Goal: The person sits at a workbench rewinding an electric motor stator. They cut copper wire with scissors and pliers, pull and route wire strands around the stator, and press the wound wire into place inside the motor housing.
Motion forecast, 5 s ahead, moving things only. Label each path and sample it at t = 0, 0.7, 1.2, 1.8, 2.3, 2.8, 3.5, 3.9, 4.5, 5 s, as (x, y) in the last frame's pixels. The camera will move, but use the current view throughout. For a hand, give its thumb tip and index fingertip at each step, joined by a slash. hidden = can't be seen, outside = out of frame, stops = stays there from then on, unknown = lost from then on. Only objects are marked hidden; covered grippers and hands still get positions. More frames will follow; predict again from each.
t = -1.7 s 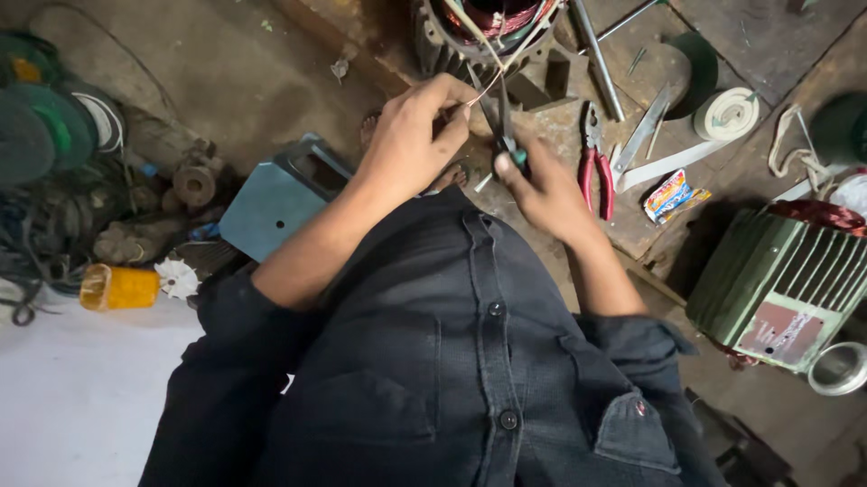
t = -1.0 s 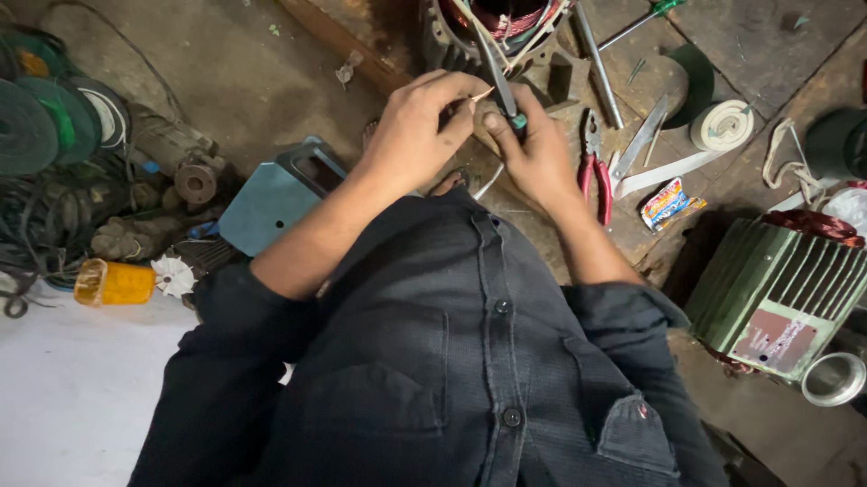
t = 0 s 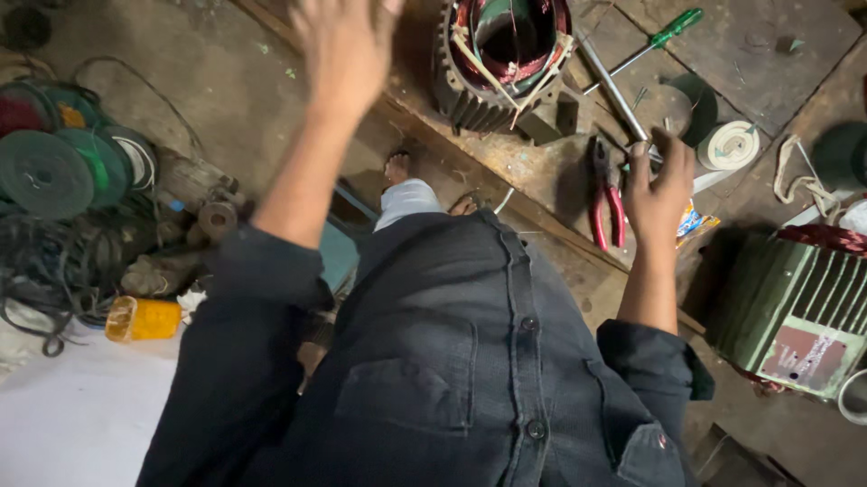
motor stator with copper windings: (504, 54) (490, 2) (486, 10) stops
green-handled pliers: (648, 152) (629, 135) stops
left hand: (393, 3)/outside outside (412, 32)/(439, 7) (427, 29)/outside (452, 33)/(444, 15) (465, 39)/(457, 27) (461, 32)/(467, 5) (452, 36)/(450, 21) (446, 31)/(447, 5) (433, 23)/outside
right hand: (638, 151)/(654, 131) (499, 119)/(526, 97) (465, 51)/(477, 13) (457, 46)/(469, 7) (465, 54)/(473, 26) (500, 63)/(504, 46) (481, 56)/(498, 36) (473, 60)/(485, 45) (471, 55)/(478, 39) (461, 60)/(471, 49)

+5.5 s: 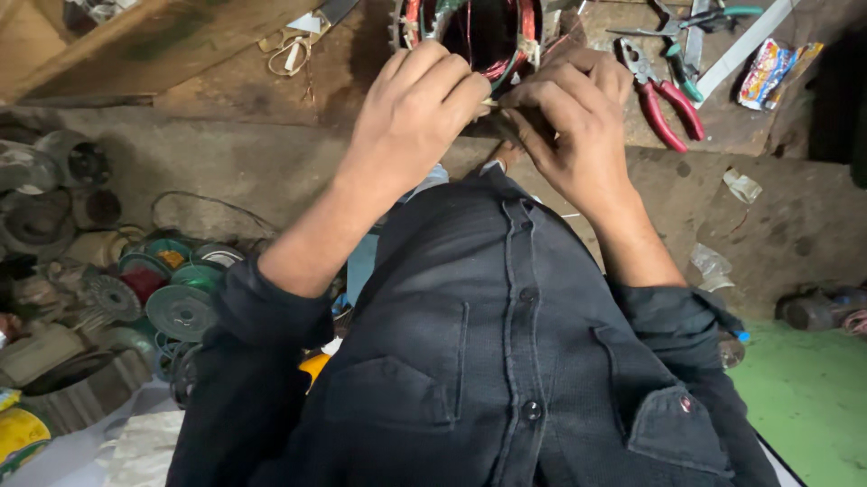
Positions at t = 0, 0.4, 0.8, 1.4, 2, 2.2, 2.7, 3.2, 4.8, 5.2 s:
motor stator with copper windings: (470, 30) (470, 30) (470, 30) (470, 30) (470, 30) (470, 30) (470, 30) (466, 31) (472, 29) (460, 55)
left hand: (470, 107)/(471, 91) (502, 115)/(498, 90) (496, 111)/(491, 92) (448, 112)/(462, 96) (439, 99)/(471, 82) (439, 94)/(474, 72) (435, 104)/(463, 88) (444, 84)/(412, 34) outside outside
right hand: (513, 113)/(521, 104) (536, 102)/(546, 89) (542, 93)/(556, 83) (548, 64)/(557, 69) (536, 29)/(545, 35) (537, 22)/(544, 34) (525, 36)/(538, 36) (513, 31)/(522, 20) (530, 126)/(562, 94) (539, 129)/(571, 89)

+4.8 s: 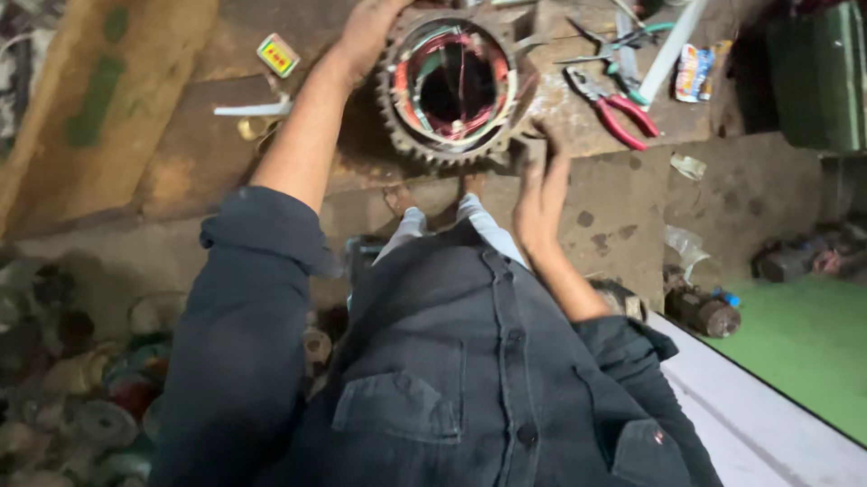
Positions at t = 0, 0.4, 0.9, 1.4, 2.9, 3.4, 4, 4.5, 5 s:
motor stator with copper windings: (452, 85) (448, 110) (471, 58) (482, 35) (501, 60) stops
left hand: outside (390, 44)/(417, 20) (459, 129)/(403, 107) (495, 135)/(427, 116) (440, 87)/(445, 65) (453, 108)/(439, 87) (379, 104)/(381, 94) (424, 130)/(412, 116) (498, 83)/(494, 64)
right hand: (532, 158)/(549, 124) (541, 159)/(556, 119) outside outside (607, 77)/(581, 75) (487, 106)/(480, 76) (475, 103)/(468, 87) (492, 96)/(496, 87) (533, 47)/(541, 57)

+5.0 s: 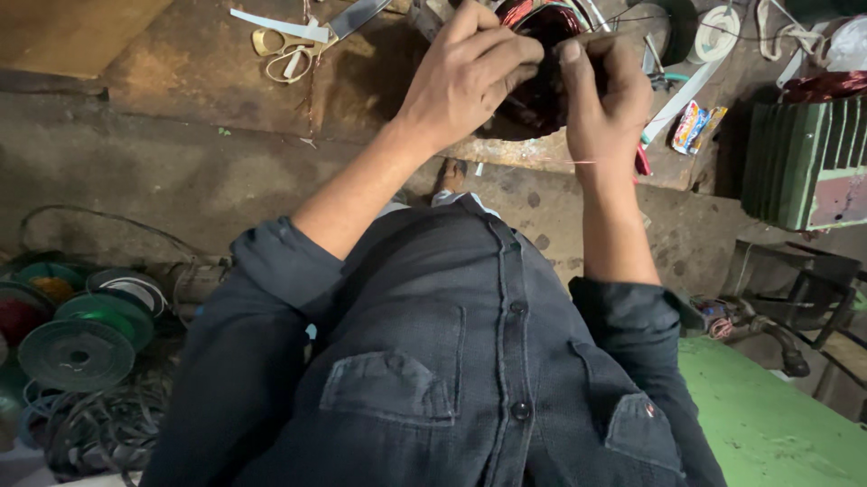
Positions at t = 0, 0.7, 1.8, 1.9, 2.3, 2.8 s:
left hand: (528, 74)/(531, 53) (529, 73)/(522, 60) (518, 64)/(505, 9) (508, 64)/(503, 2) (504, 58)/(506, 26) (515, 69)/(521, 34)
right hand: (571, 50)/(573, 62) (541, 42)/(549, 44) (509, 71)/(533, 52) (511, 59)/(530, 49) (515, 79)/(522, 76) (800, 285)/(805, 284)

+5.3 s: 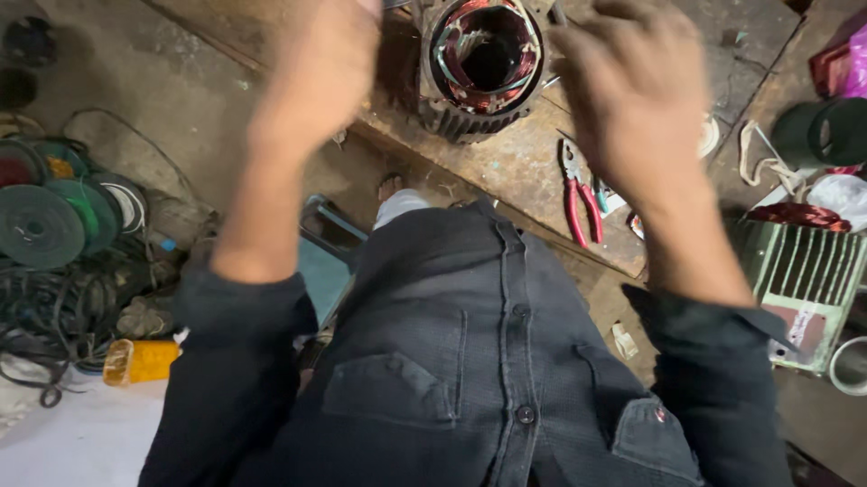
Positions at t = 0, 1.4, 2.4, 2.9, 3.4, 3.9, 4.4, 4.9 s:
left hand: (388, 37)/(397, 21) (449, 122)/(442, 109) outside outside outside outside outside (397, 123)/(391, 112)
right hand: (597, 67)/(589, 42) (564, 177)/(572, 172) (609, 199)/(609, 193) (567, 189)/(567, 182) (565, 200)/(566, 194) (562, 214)/(564, 209) (526, 181)/(525, 180) (709, 251)/(717, 220)

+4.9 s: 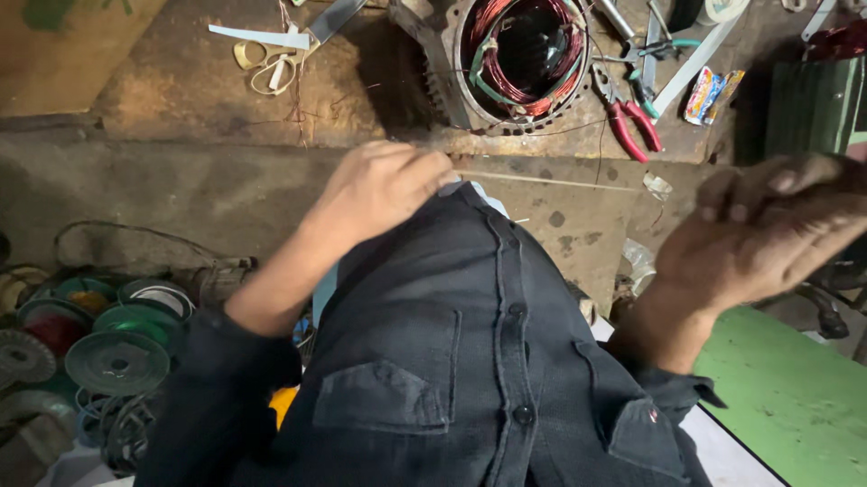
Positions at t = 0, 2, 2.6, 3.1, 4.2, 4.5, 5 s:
flat steel knife blade: (650, 57) (650, 57) (650, 57) (703, 96) (739, 139) (667, 138) (625, 140)
thin cream insulation sleeve: (535, 180) hidden hidden hidden hidden (617, 115) (627, 109)
right hand: (850, 211)/(846, 173) (675, 106)/(687, 75) (673, 169)/(702, 126) (703, 116)/(722, 97) (716, 177)/(715, 159) (671, 164)/(680, 144) (635, 175)/(635, 132)

